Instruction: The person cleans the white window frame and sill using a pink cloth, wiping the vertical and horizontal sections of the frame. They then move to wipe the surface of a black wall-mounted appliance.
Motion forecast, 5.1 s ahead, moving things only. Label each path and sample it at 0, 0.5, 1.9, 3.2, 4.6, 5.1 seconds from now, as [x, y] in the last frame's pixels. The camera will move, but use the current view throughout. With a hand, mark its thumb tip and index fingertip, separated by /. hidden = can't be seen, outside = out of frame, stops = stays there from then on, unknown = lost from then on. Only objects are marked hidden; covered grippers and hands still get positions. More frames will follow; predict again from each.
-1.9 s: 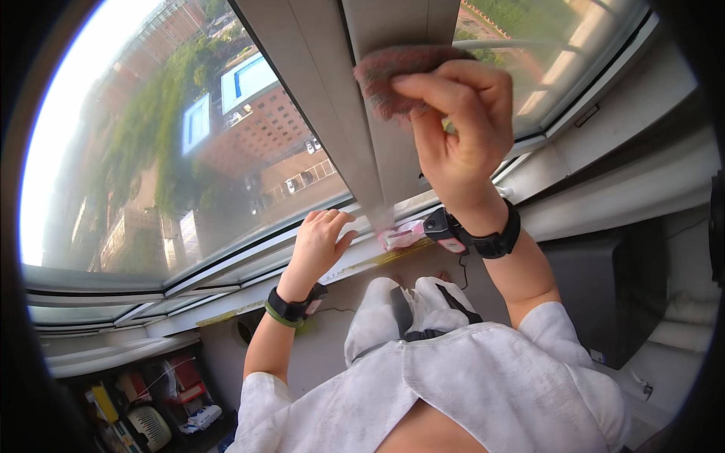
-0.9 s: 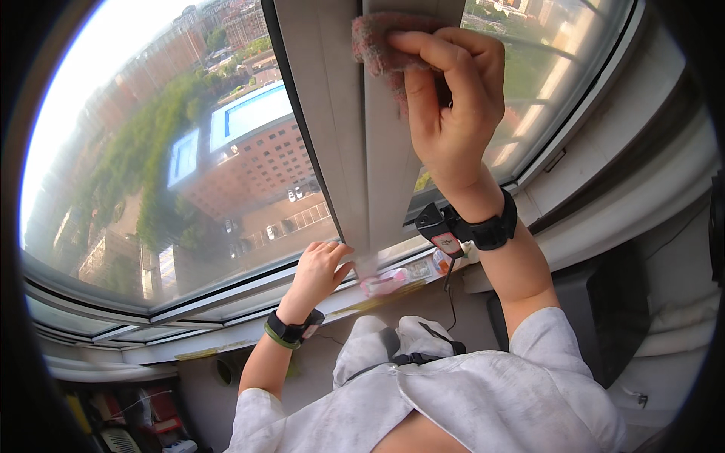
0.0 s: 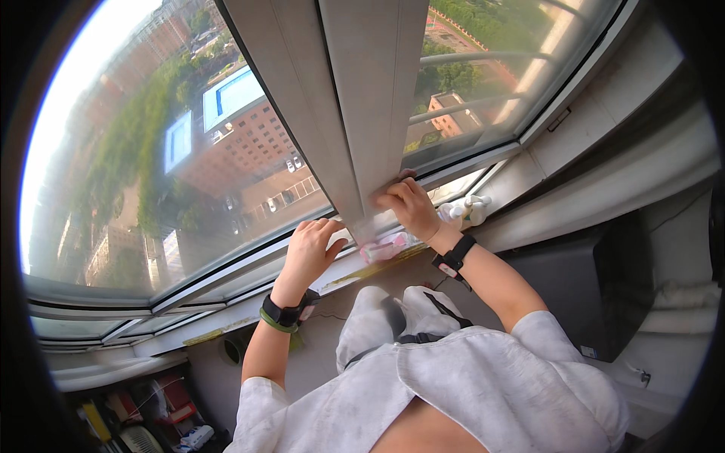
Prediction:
pink cleaning cloth: [387, 190] [372, 135] [441, 162] [528, 137] [485, 164] [500, 159]
left hand: [345, 240]/[343, 229] [345, 240]/[340, 227] [408, 228]/[408, 215] [435, 196]/[437, 176] [430, 205]/[436, 178] [431, 202]/[436, 177]
right hand: [388, 199]/[378, 199] [371, 142]/[366, 146] [443, 175]/[443, 171] [522, 144]/[526, 141] [483, 161]/[493, 162] [497, 160]/[504, 159]

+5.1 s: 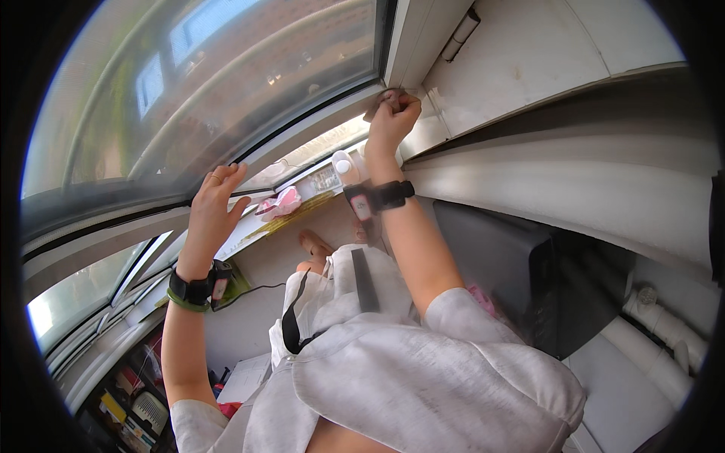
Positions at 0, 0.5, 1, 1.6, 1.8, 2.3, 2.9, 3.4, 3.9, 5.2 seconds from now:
pink cleaning cloth: [386, 101] [395, 95] [379, 104] [227, 196] [226, 204] [341, 170] [426, 95] [507, 22] outside outside
left hand: [244, 199]/[243, 165] [247, 199]/[246, 161] [246, 202]/[244, 167] [214, 270]/[209, 246] [224, 276]/[220, 253] [353, 200]/[329, 164] [423, 104]/[414, 102] [519, 44]/[502, 21] [565, 52]/outside [616, 67]/outside
right hand: [383, 102]/[394, 100] [396, 96]/[402, 94] [380, 98]/[392, 96] [231, 188]/[232, 180] [226, 194]/[228, 185] [347, 166]/[363, 157] [439, 96]/[442, 93] [542, 129]/[554, 106] [581, 122]/[582, 112] [578, 120]/[579, 119]

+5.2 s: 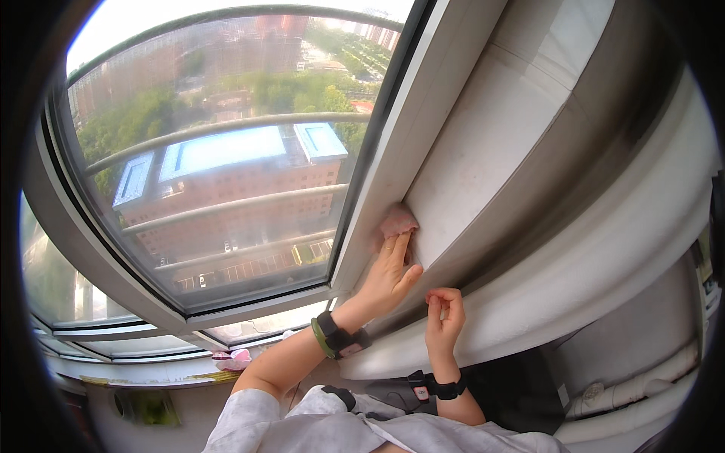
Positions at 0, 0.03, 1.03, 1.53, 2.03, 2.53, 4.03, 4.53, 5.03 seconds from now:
pink cleaning cloth: [397, 223] [398, 222] [415, 240] [403, 269] [377, 269] [389, 287] [363, 286] [352, 297] [350, 311]
left hand: [429, 264]/[412, 218] [430, 265]/[412, 218] [438, 301]/[430, 252] [421, 316]/[417, 275] [397, 296]/[392, 268] [404, 332]/[404, 303] [378, 302]/[369, 283] [381, 313]/[365, 293] [364, 312]/[360, 303]
right hand: [431, 294]/[431, 294] [430, 294]/[431, 293] [445, 303]/[445, 299] [448, 299]/[458, 275] [431, 297]/[450, 265] [427, 297]/[449, 266] [433, 300]/[452, 268] [430, 300]/[450, 267] [434, 303]/[457, 272]

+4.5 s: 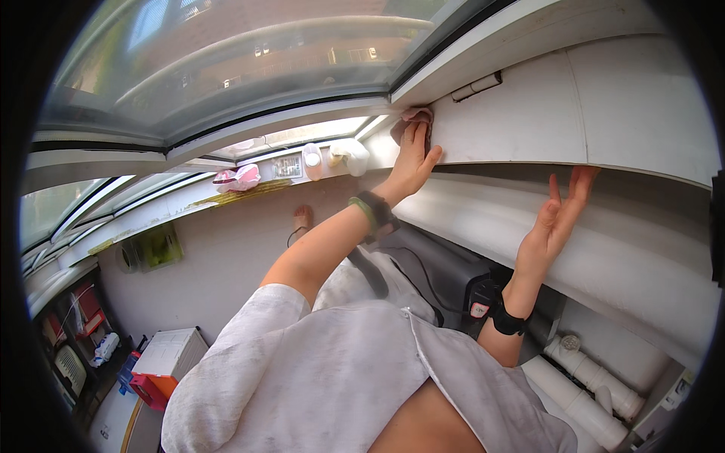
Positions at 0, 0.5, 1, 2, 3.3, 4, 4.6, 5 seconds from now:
pink cleaning cloth: [413, 122] [395, 134] [409, 127] [403, 134] [386, 151] [410, 158] [570, 34] [510, 34]
left hand: [447, 158]/[431, 122] [412, 140]/[409, 127] [425, 143]/[421, 127] [424, 144]/[422, 130] [388, 137]/[392, 147] [406, 127]/[417, 151] [490, 91]/[518, 41] [378, 88]/[394, 71]
right hand: [555, 199]/[588, 164] [555, 205]/[587, 174] [545, 206]/[586, 175] [550, 193]/[590, 161] [543, 208]/[588, 183] [524, 216]/[533, 199] [548, 56]/[567, 53] [485, 40]/[499, 40]

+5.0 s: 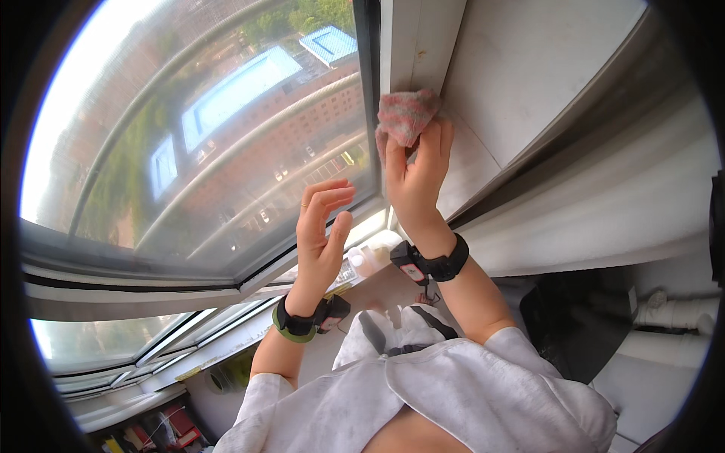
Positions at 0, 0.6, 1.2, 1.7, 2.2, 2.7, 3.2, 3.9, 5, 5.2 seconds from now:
pink cleaning cloth: [406, 116] outside [413, 110] [410, 125] [412, 90] [409, 117] [415, 116] [400, 181] [363, 206] [323, 232]
left hand: [349, 209]/[354, 192] [332, 205]/[340, 190] [336, 208]/[348, 193] [342, 208]/[353, 195] [344, 209]/[356, 193] [323, 229]/[335, 212] [314, 233]/[327, 217] [295, 248]/[307, 230] [235, 296]/[249, 278] [237, 295]/[249, 278]
right hand: [394, 133]/[401, 126] [420, 61]/[422, 21] [402, 108]/[413, 98] [402, 132]/[414, 112] [398, 95]/[419, 75] [406, 115]/[415, 116] [404, 130]/[409, 129] [402, 173]/[402, 172] [359, 211]/[360, 205] [336, 232]/[331, 225]

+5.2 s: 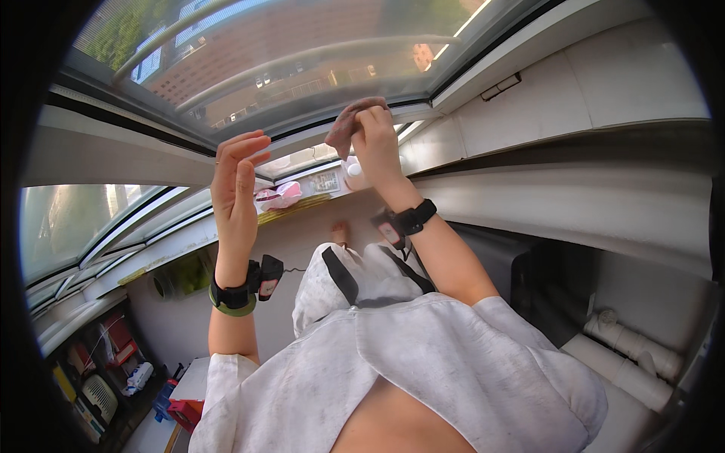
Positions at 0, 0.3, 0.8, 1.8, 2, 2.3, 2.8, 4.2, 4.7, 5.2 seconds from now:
pink cleaning cloth: [351, 121] [414, 108] [289, 136] [189, 165] [187, 159] [186, 140] hidden [170, 165] [219, 194] [202, 192]
left hand: [245, 157]/[265, 140] [226, 168]/[251, 148] [244, 216]/[249, 204] [137, 234]/[129, 216] [130, 241]/[121, 224] [130, 241]/[123, 223] [127, 237]/[122, 217] [123, 255]/[120, 240] [142, 269]/[139, 255] [135, 260]/[132, 251]
right hand: [365, 126]/[365, 116] [407, 111]/[416, 106] [299, 137]/[299, 133] [194, 157]/[189, 160] [194, 148]/[187, 151] [189, 139]/[185, 135] unknown

